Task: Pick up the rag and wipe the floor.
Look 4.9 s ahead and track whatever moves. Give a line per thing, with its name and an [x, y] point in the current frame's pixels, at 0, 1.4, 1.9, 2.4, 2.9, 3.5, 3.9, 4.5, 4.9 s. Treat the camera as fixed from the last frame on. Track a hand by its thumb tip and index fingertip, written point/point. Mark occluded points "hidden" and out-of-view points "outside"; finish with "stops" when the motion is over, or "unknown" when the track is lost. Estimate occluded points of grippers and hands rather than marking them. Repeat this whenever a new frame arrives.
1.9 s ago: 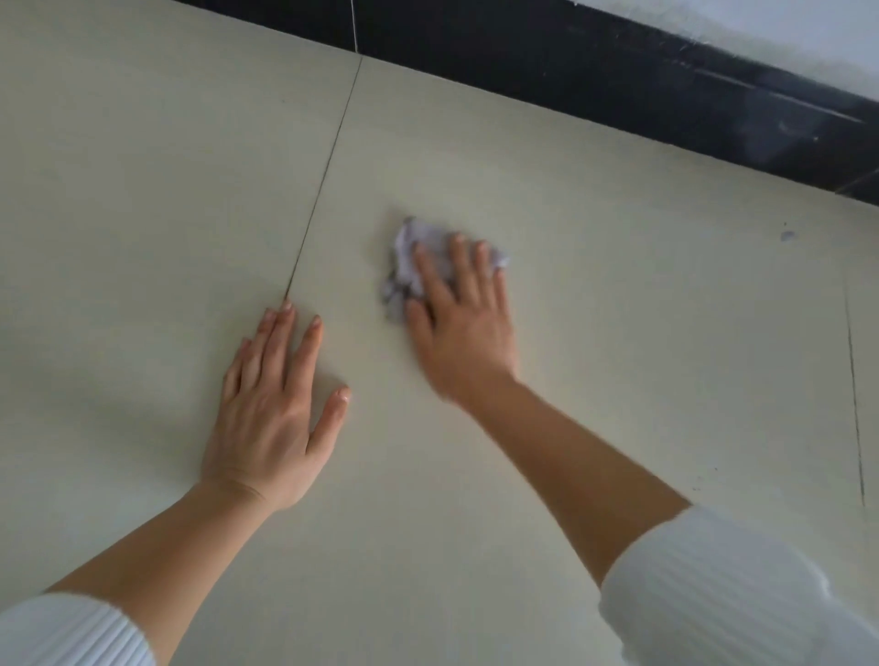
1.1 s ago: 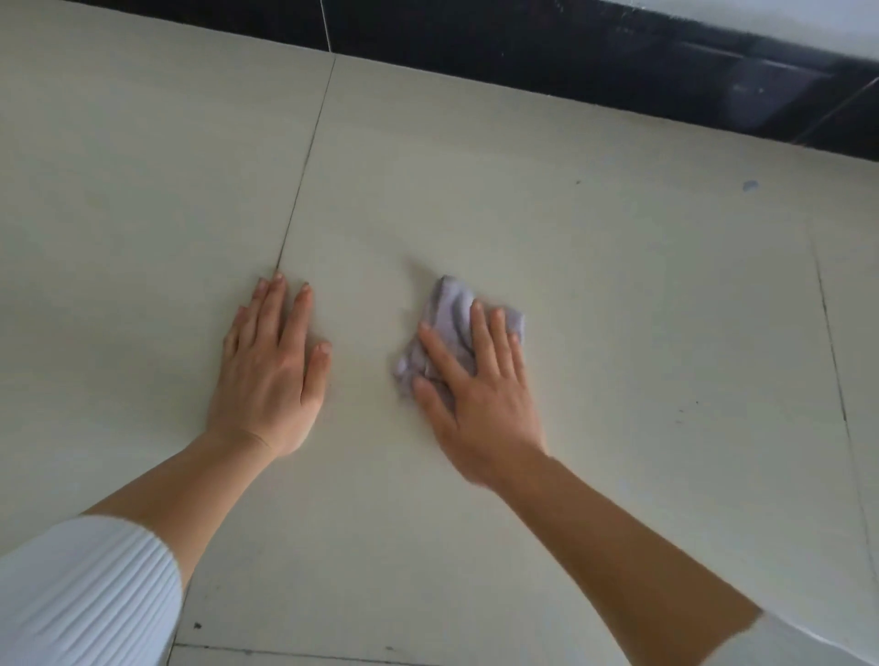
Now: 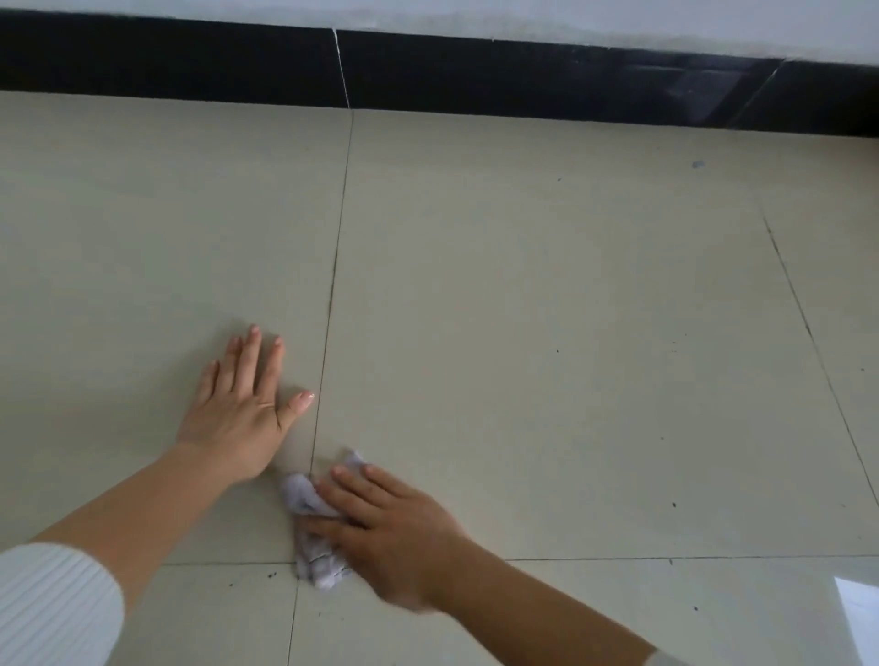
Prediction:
gray-purple rag: [331, 519] [489, 635] [543, 449] [482, 468] [280, 630] [433, 326] [440, 383] [358, 261] [427, 223]
left hand: [305, 386]/[272, 331] [334, 465]/[321, 396] [314, 495]/[303, 415] [270, 482]/[228, 410] [241, 477]/[230, 412] [239, 463]/[219, 394] [237, 393]/[204, 346] [227, 348]/[194, 313] [223, 348]/[193, 315]
right hand: [363, 565]/[320, 518] outside/[470, 613] [510, 468]/[539, 422] [474, 503]/[474, 436] outside/[272, 614] [412, 340]/[433, 302] [435, 405]/[435, 355] [343, 277]/[356, 236] [409, 238]/[431, 207]

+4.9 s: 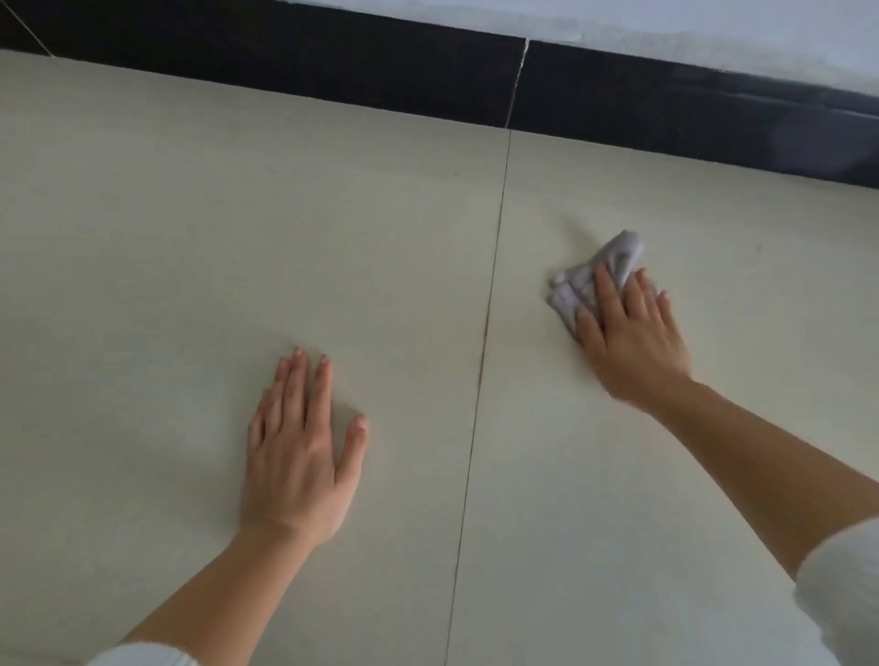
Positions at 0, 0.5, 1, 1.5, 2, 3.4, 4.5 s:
gray-purple rag: [600, 288] [435, 389] [401, 227] [584, 271] [436, 562] outside outside
left hand: [353, 417]/[317, 365] [351, 415]/[317, 363] [351, 415]/[318, 364] [352, 417]/[317, 364] [354, 425]/[325, 366] outside/[201, 635] outside/[165, 641]
right hand: [581, 307]/[603, 266] [449, 416]/[424, 366] [390, 248]/[402, 205] [557, 286]/[594, 258] [429, 623]/[435, 541] outside/[681, 662] outside

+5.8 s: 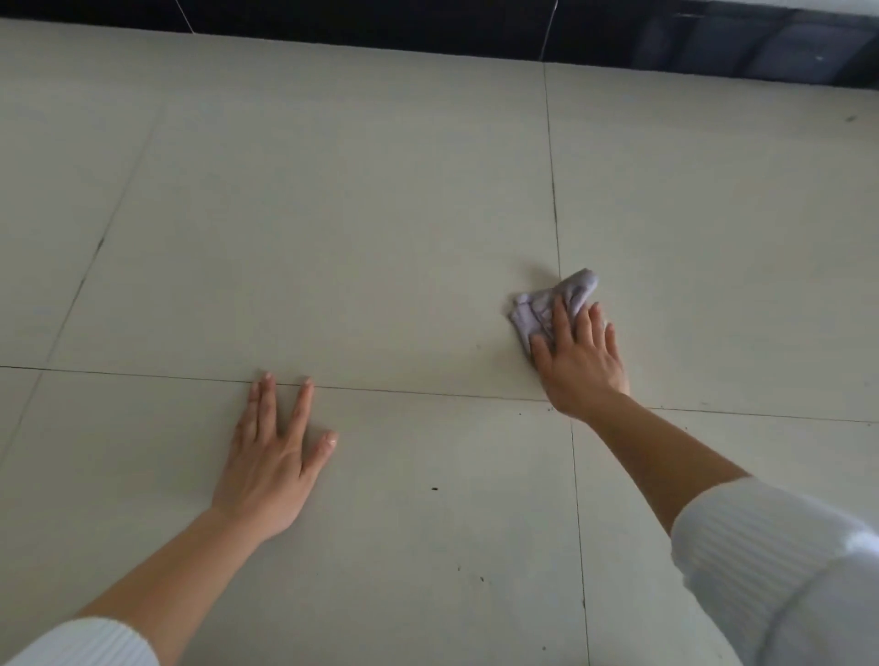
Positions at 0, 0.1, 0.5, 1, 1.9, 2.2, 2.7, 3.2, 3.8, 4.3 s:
gray-purple rag: [554, 314] [536, 308] [386, 444] [424, 276] [287, 281] [353, 251] [324, 356] [499, 261] [363, 213] [498, 136]
left hand: [330, 432]/[294, 374] [327, 431]/[295, 377] [302, 394]/[277, 361] [287, 371]/[239, 338] [282, 372]/[236, 336] [280, 376]/[235, 337] [276, 374]/[239, 336] [311, 275]/[274, 235] [304, 255]/[275, 230] [302, 256]/[275, 230]
right hand: [541, 333]/[565, 295] [516, 327]/[541, 294] [406, 474]/[383, 430] [410, 298]/[421, 260] [280, 307]/[271, 266] [347, 273]/[349, 234] [323, 392]/[317, 353] [488, 280]/[504, 240] [353, 239]/[355, 199] [474, 147]/[503, 127]

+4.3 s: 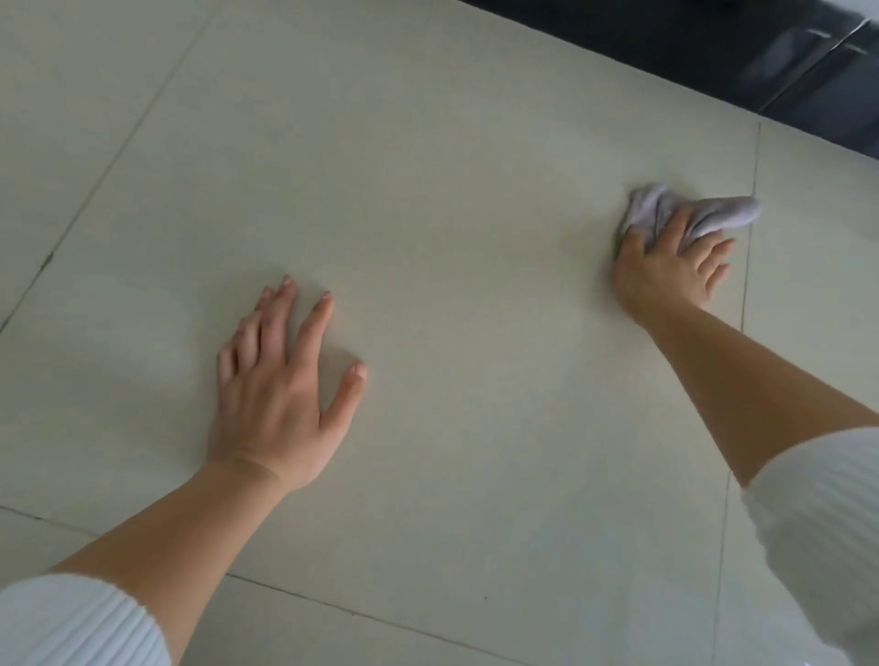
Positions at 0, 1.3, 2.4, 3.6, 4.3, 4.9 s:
gray-purple rag: [679, 225] [453, 462] [539, 634] outside [453, 567] outside
left hand: [354, 364]/[319, 300] [357, 367]/[325, 303] [331, 471]/[320, 386] outside/[44, 624] outside/[62, 618] outside
right hand: [638, 233]/[685, 210] [431, 506]/[448, 438] outside/[536, 592] outside/[569, 654] [406, 586]/[457, 513] outside

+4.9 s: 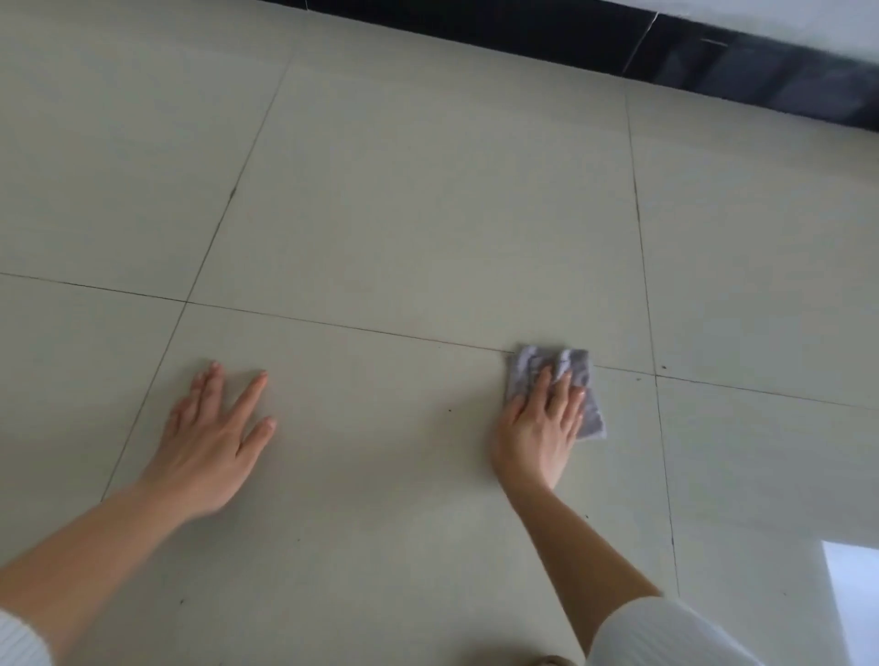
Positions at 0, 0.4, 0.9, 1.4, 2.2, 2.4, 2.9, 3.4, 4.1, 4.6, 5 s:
gray-purple rag: [552, 393] [449, 401] [378, 386] [437, 297] [405, 245] [297, 279] [358, 231] [199, 243] [240, 280] [469, 166] [284, 192]
left hand: [268, 413]/[253, 363] [277, 381]/[257, 333] [230, 395]/[210, 352] [183, 388]/[139, 345] [173, 368]/[142, 330] [174, 366]/[141, 329] [151, 311]/[136, 286] [154, 307]/[137, 280] [155, 306]/[143, 282] [207, 236]/[188, 211] [211, 239]/[191, 216]
right hand: [522, 388]/[552, 361] [445, 434]/[443, 400] [348, 418]/[354, 376] [416, 307]/[429, 270] [380, 256]/[395, 225] [280, 300]/[283, 265] [339, 240]/[350, 214] [191, 262]/[176, 233] [238, 302]/[225, 272] [448, 168]/[468, 149] [282, 214]/[266, 185]

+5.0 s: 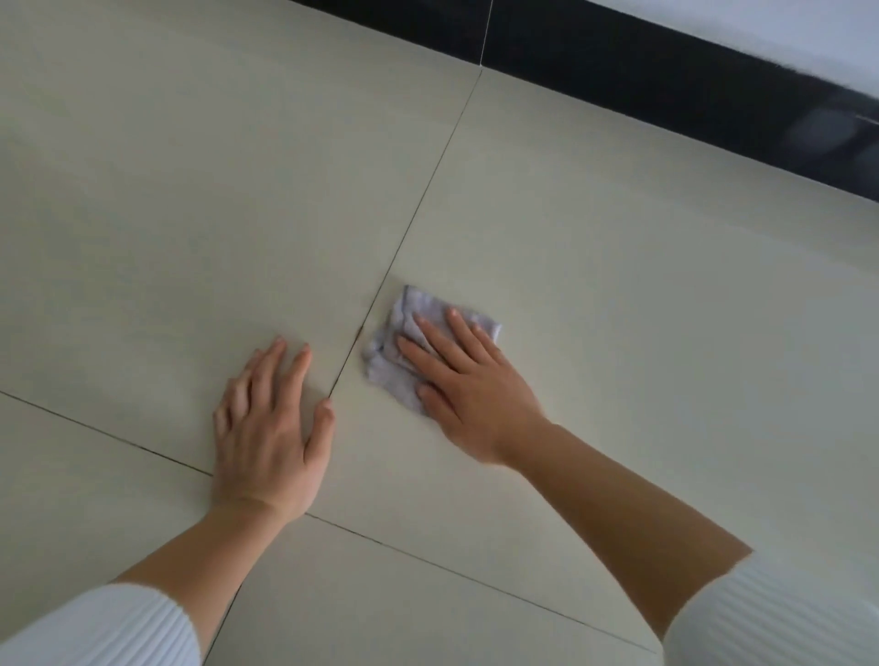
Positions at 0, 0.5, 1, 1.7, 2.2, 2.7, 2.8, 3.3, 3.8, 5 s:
gray-purple rag: [427, 349] [581, 223] [499, 244] [456, 629] [573, 640] [308, 662] [452, 648] [246, 600] [431, 509] outside
left hand: [323, 405]/[302, 354] [321, 404]/[304, 355] [322, 404]/[303, 355] [325, 409]/[306, 354] [266, 461]/[256, 393] [97, 633]/[106, 535] [81, 657]/[102, 554] [24, 665]/[49, 563] outside outside
right hand: [421, 383]/[405, 332] [548, 213]/[577, 195] [474, 265]/[487, 222] outside/[437, 610] [530, 642]/[574, 593] outside/[305, 629] outside/[457, 598] [214, 649]/[221, 558] [393, 528]/[445, 475] outside

